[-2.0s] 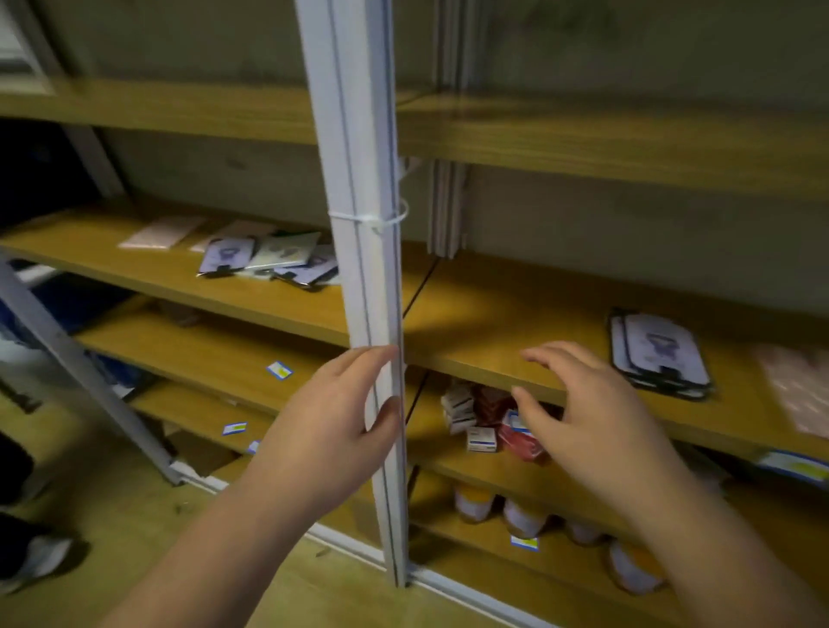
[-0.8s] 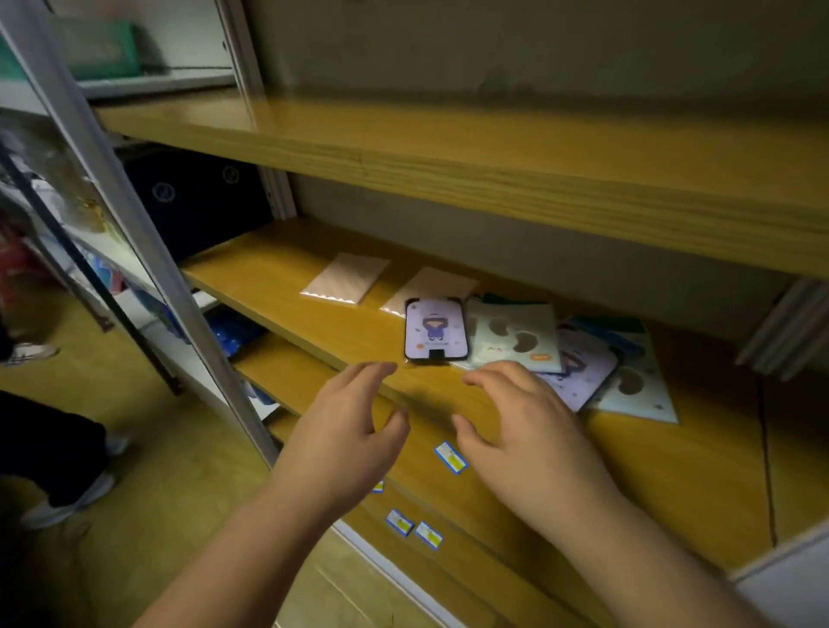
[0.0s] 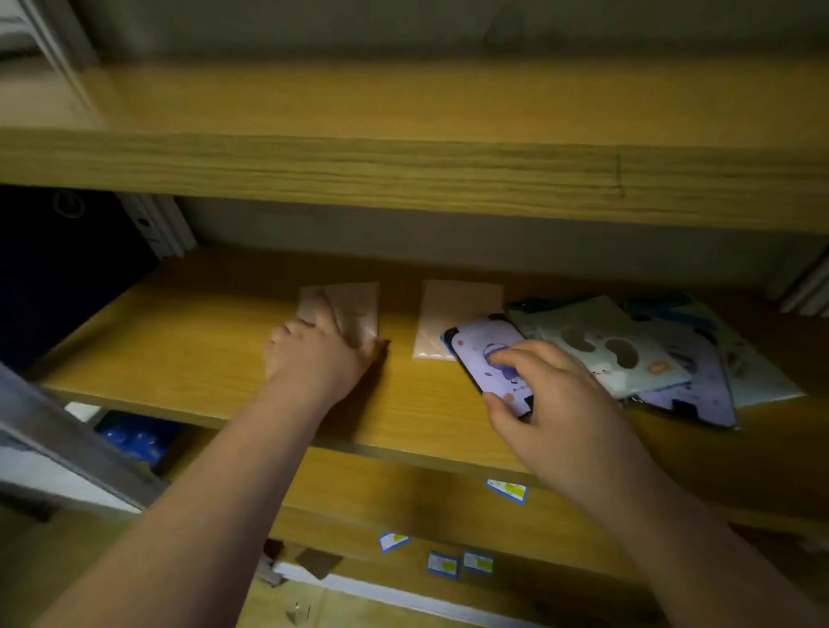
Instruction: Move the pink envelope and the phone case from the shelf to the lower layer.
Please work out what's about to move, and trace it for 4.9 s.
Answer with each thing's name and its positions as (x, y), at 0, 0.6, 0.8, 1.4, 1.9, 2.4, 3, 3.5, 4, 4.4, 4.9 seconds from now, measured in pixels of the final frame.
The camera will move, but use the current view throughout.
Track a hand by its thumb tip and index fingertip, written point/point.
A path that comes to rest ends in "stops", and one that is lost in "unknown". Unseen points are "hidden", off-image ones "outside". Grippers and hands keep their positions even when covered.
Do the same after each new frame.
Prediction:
pink quilted envelope: (341, 312) (345, 338) (349, 341) (384, 361) (515, 416) outside outside outside outside outside outside
purple cartoon phone case: (495, 361) (500, 363) (495, 364) (515, 364) (729, 443) hidden hidden outside outside outside outside
left hand: (383, 333)/(309, 294) (345, 339)/(323, 321) (336, 337)/(325, 343) (358, 354)/(363, 346) (483, 410)/(485, 386) outside outside outside outside outside outside
right hand: (491, 393)/(490, 354) (505, 377)/(550, 380) (483, 382)/(539, 370) (540, 355)/(549, 363) (775, 459)/(772, 462) unknown

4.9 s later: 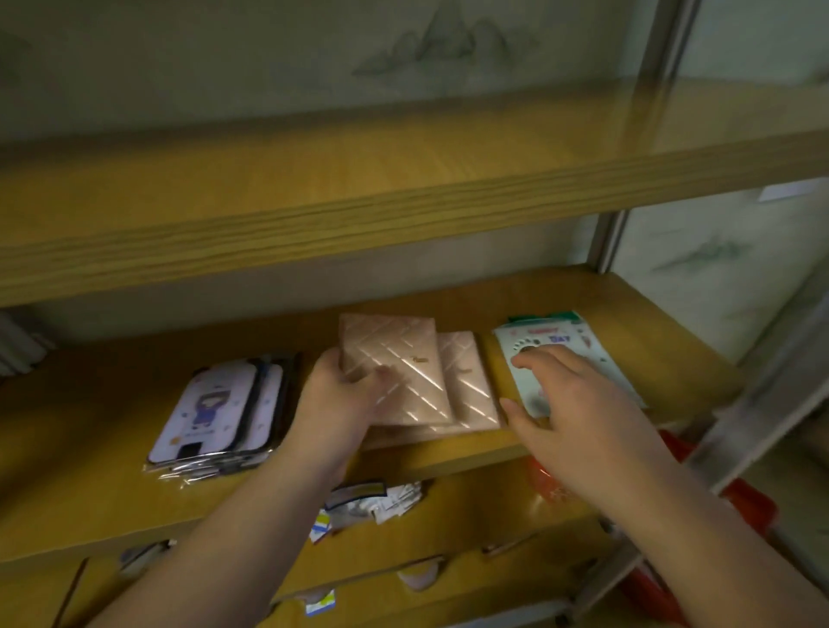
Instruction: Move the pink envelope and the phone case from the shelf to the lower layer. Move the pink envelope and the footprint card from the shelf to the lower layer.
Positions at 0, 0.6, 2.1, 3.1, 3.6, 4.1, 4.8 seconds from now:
pink quilted envelope: (394, 370) (417, 373) stops
left hand: (395, 369)/(381, 353) (393, 386)/(375, 354) outside outside outside outside outside
right hand: (500, 400)/(508, 356) (506, 399)/(501, 353) outside outside outside outside outside

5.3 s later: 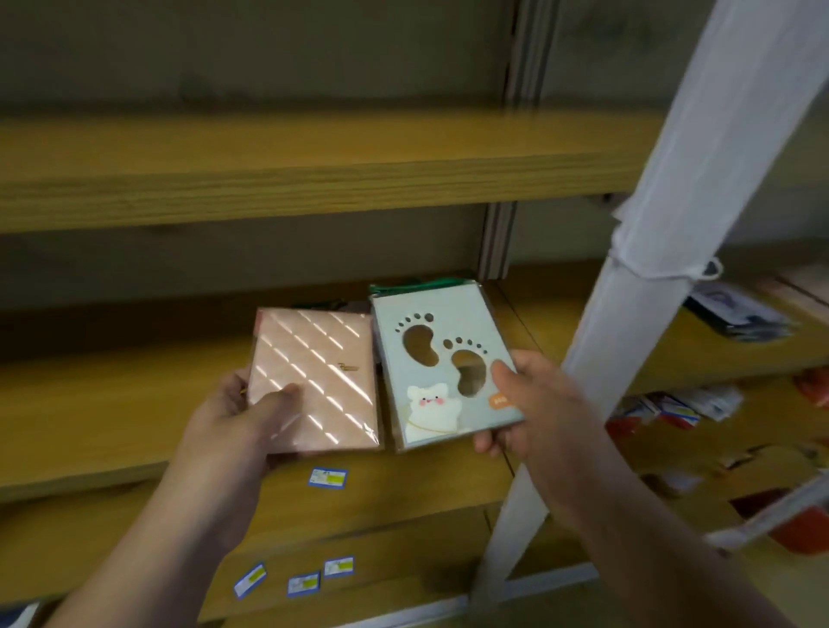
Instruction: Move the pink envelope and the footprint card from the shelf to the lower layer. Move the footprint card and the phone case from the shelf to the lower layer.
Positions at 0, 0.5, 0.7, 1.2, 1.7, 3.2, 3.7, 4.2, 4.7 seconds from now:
pink quilted envelope: (315, 379) (542, 460) (657, 451) (755, 364) (794, 316) (779, 296) stops
footprint card with white bear: (444, 363) (727, 443) outside outside outside outside outside outside hidden
left hand: (295, 390)/(289, 372) (599, 504)/(567, 473) (756, 493)/(695, 456) (799, 355)/(775, 342) outside/(823, 295) outside outside outside (776, 436)/(714, 387)
right hand: (484, 359)/(480, 366) (825, 462)/(822, 462) outside outside outside outside outside outside (807, 367)/(773, 325)

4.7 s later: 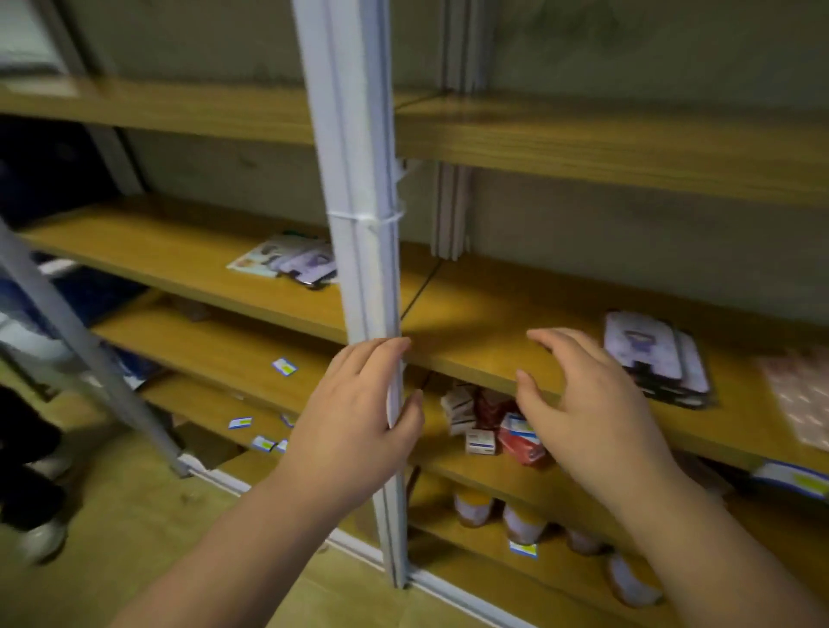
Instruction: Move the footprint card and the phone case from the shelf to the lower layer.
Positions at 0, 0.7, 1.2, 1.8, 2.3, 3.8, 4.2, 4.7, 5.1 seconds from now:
footprint card with orange bear and hearts: (268, 255) (268, 255) (268, 255) (268, 255) (274, 245) (257, 236) (244, 247) (220, 310) (334, 386)
purple cartoon phone case: (315, 264) (315, 264) (315, 264) (321, 259) (317, 261) (311, 266) (315, 271) (280, 338) (472, 416)
left hand: (417, 394)/(405, 341) (212, 329)/(207, 292) (232, 272)/(233, 243) (247, 257)/(252, 235) (279, 266)/(277, 242) (241, 228)/(242, 216) (220, 243)/(225, 235) (191, 310)/(191, 301) (290, 387)/(312, 364)
right hand: (521, 372)/(528, 328) (250, 308)/(270, 275) (258, 274)/(282, 254) (303, 259)/(336, 268) (308, 264)/(319, 265) (311, 271)/(310, 271) (321, 274)/(317, 270) (295, 346)/(277, 334) (487, 439)/(490, 417)

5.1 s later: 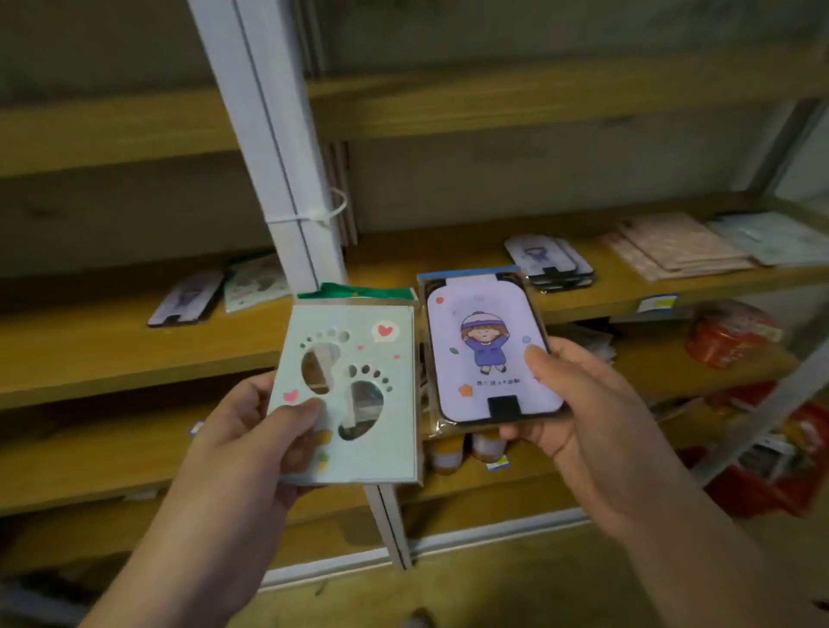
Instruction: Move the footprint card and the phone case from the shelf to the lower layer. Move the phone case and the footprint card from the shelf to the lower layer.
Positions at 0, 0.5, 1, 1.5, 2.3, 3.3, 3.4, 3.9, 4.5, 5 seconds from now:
footprint card with orange bear and hearts: (350, 388) (512, 288) (488, 251) (507, 253) (772, 219) (760, 233) stops
purple cartoon phone case: (491, 348) (646, 283) (569, 237) (548, 251) stops
left hand: (322, 406)/(320, 378) (502, 288)/(491, 277) (477, 248)/(464, 238) (504, 254)/(494, 241) (787, 217)/(764, 201) (800, 245)/(785, 217) (793, 248)/(777, 221) (659, 279)/(631, 246) (319, 381)/(282, 335) (134, 417)/(101, 380)
right hand: (524, 353)/(502, 343) (683, 288)/(658, 293) (586, 233)/(584, 247) (592, 228)/(595, 235) outside outside outside (739, 260)/(723, 238) (425, 337)/(411, 297) (183, 390)/(180, 355)

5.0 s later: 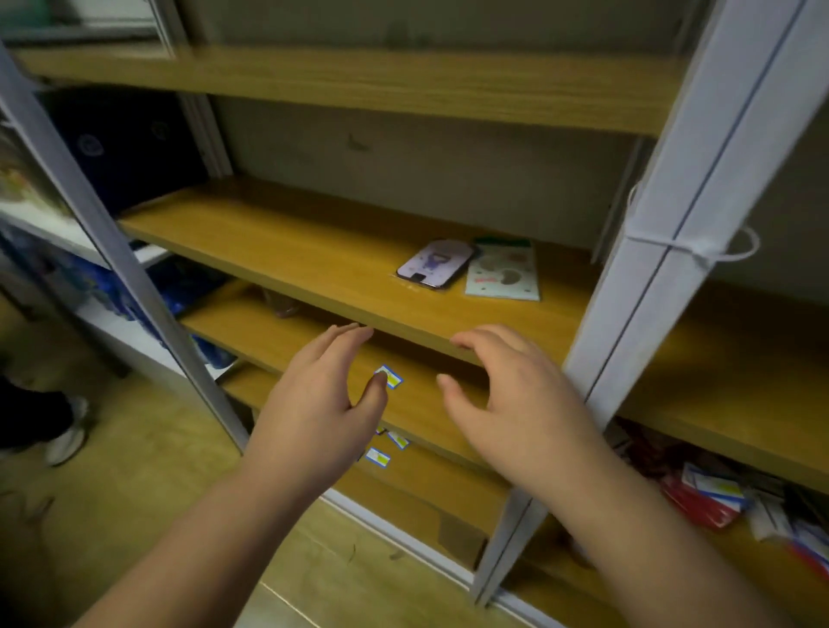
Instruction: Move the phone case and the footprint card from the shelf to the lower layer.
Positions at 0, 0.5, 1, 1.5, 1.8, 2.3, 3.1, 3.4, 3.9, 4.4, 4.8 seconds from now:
purple cartoon phone case: (437, 262) (437, 262) (437, 247) (397, 255) (385, 251) (370, 241) (362, 282) (385, 348) (726, 627) outside outside
footprint card with red bear face: (503, 269) (503, 269) (503, 269) (503, 269) (499, 265) (467, 278) (481, 315) (536, 403) outside outside outside
left hand: (385, 373)/(371, 322) (408, 278)/(396, 246) (444, 274)/(426, 232) (394, 246)/(387, 216) (385, 248)/(384, 240) (369, 242)/(373, 233) (357, 290)/(366, 271) (380, 359)/(387, 340) outside/(722, 576) outside outside
right hand: (439, 375)/(444, 334) (434, 286)/(450, 261) (433, 286)/(456, 265) (458, 300)/(505, 292) (460, 272)/(528, 271) (449, 273)/(462, 279) (472, 325)/(486, 314) (563, 450)/(566, 421) outside unknown

